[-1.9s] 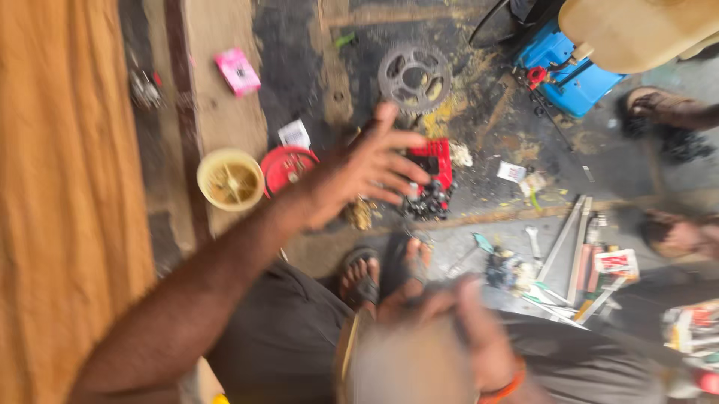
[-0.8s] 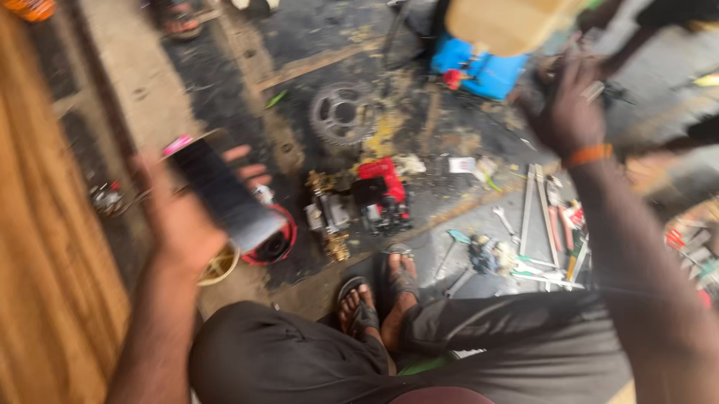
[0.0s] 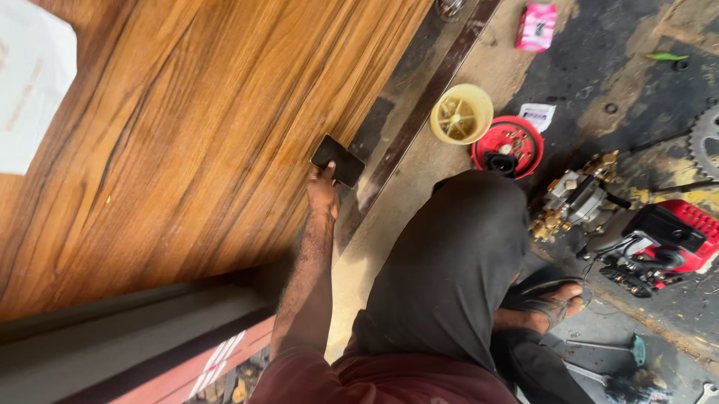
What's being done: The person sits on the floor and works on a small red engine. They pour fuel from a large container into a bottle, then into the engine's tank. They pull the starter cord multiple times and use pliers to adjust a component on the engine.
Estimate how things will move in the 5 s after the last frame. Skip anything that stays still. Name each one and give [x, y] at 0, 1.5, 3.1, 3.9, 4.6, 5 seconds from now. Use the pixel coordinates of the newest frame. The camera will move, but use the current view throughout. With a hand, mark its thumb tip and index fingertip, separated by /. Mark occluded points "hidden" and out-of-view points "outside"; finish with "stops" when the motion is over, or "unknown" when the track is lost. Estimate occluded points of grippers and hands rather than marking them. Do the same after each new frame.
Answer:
black smartphone: [338, 162] hidden [345, 174] stops
left hand: [333, 161]/[331, 153] [634, 110]/[633, 81] outside [686, 39]/[655, 44] [651, 22]/[616, 34] [654, 17]/[616, 30]
right hand: [635, 268]/[638, 274] outside unknown

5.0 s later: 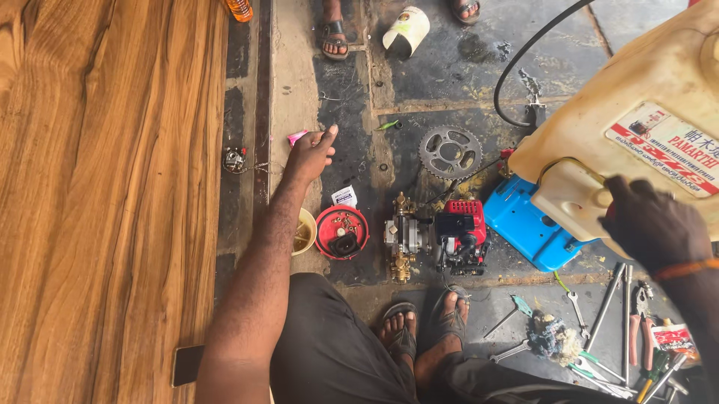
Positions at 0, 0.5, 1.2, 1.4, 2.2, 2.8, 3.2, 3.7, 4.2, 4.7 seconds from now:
cream sprayer tank with blue base: [624, 146] [638, 165] stops
red fuel tank cap: [612, 210] [551, 266] [493, 319] [493, 319] [493, 319] [493, 319] [493, 319] [493, 319] [493, 319] hidden
small white filter cup: hidden hidden hidden hidden hidden [514, 315] [517, 320] [510, 337] hidden hidden
clear plastic bottle of orange fuel: [238, 8] [238, 8] [238, 8] [238, 8] hidden hidden hidden hidden [496, 225] [541, 306]
blue bottle cap: hidden hidden hidden hidden hidden hidden hidden hidden [546, 167] [707, 269]
left hand: [336, 128]/[330, 138] [255, 78]/[270, 86] [229, 82]/[268, 95] [257, 81]/[281, 101] [268, 90]/[282, 104] [329, 89]/[326, 93] [336, 65]/[326, 77] unknown
right hand: [599, 224]/[610, 200] [485, 314]/[494, 295] [500, 394]/[508, 384] [585, 264]/[604, 249] [592, 219]/[599, 213] [494, 314]/[506, 306] [497, 315]/[504, 308] outside/[539, 403] [507, 280]/[567, 225] [600, 365]/[564, 281]

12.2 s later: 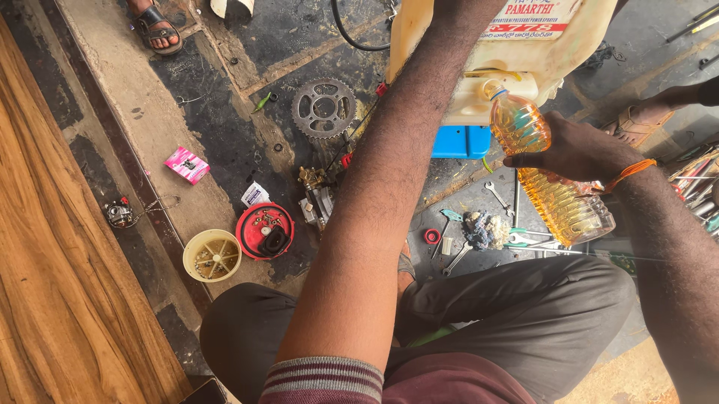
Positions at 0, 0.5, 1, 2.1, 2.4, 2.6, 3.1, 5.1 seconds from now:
cream sprayer tank with blue base: hidden hidden [526, 42] [490, 53] stops
clear plastic bottle of orange fuel: [547, 168] [515, 170] [513, 195] [340, 180] [330, 199] [325, 175] [343, 204] hidden
blue bottle cap: hidden hidden hidden [288, 111] [277, 132] [273, 117] [288, 115] hidden
right hand: [508, 163]/[543, 120] [493, 173]/[529, 127] [490, 204]/[528, 160] [327, 211]/[341, 130] [313, 227]/[313, 139] [307, 205]/[328, 125] [333, 224]/[313, 166] [438, 243]/[451, 239]

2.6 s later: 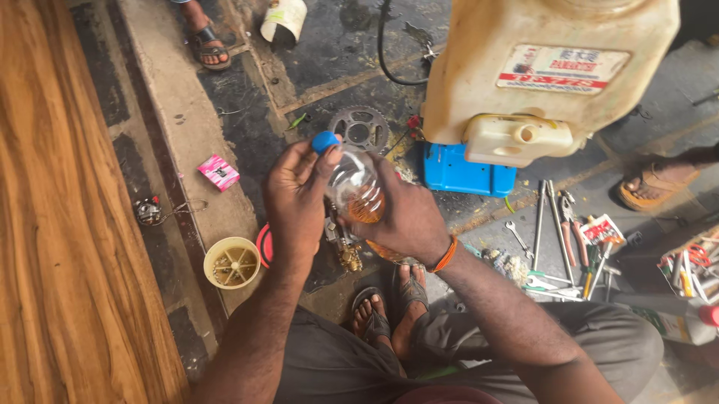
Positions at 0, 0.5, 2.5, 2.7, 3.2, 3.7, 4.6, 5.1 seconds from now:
red fuel tank cap: [448, 269] [448, 269] hidden [480, 271] [540, 292] [577, 286] [545, 198] [568, 129]
small white filter cup: [464, 280] [464, 280] hidden [456, 262] [554, 286] [549, 291] [532, 134] [532, 134]
clear plastic bottle of orange fuel: [363, 200] [379, 230] hidden hidden hidden hidden hidden hidden
blue bottle cap: [326, 143] [342, 143] hidden hidden hidden hidden hidden hidden
left hand: [335, 150]/[332, 132] [335, 145]/[354, 130] unknown
right hand: [343, 227]/[371, 154] [368, 248]/[353, 191] [454, 277]/[467, 274] [469, 257]/[466, 263] [564, 270]/[548, 277] [570, 273]/[560, 271] [559, 183]/[550, 182] [556, 133]/[573, 125]

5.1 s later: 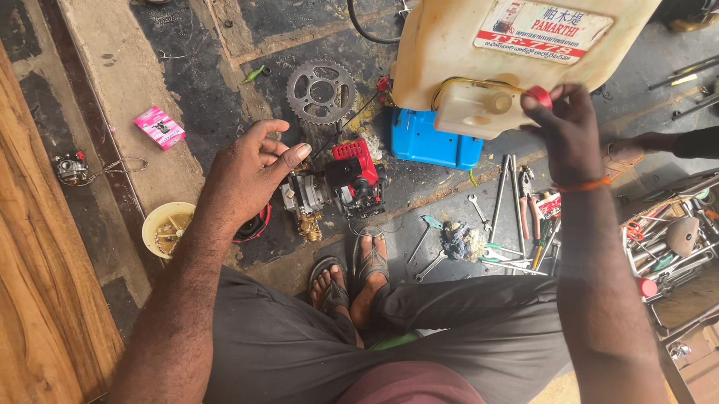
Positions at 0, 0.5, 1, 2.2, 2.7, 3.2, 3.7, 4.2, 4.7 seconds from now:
red fuel tank cap: [538, 99] [505, 103] stops
right hand: [526, 103]/[544, 95] [498, 121]/[504, 92] [486, 110]/[523, 96] [493, 116]/[512, 100] [484, 111]/[524, 97] [494, 118]/[511, 95] [493, 110]/[521, 91] [493, 113]/[516, 92] [492, 108]/[515, 94]

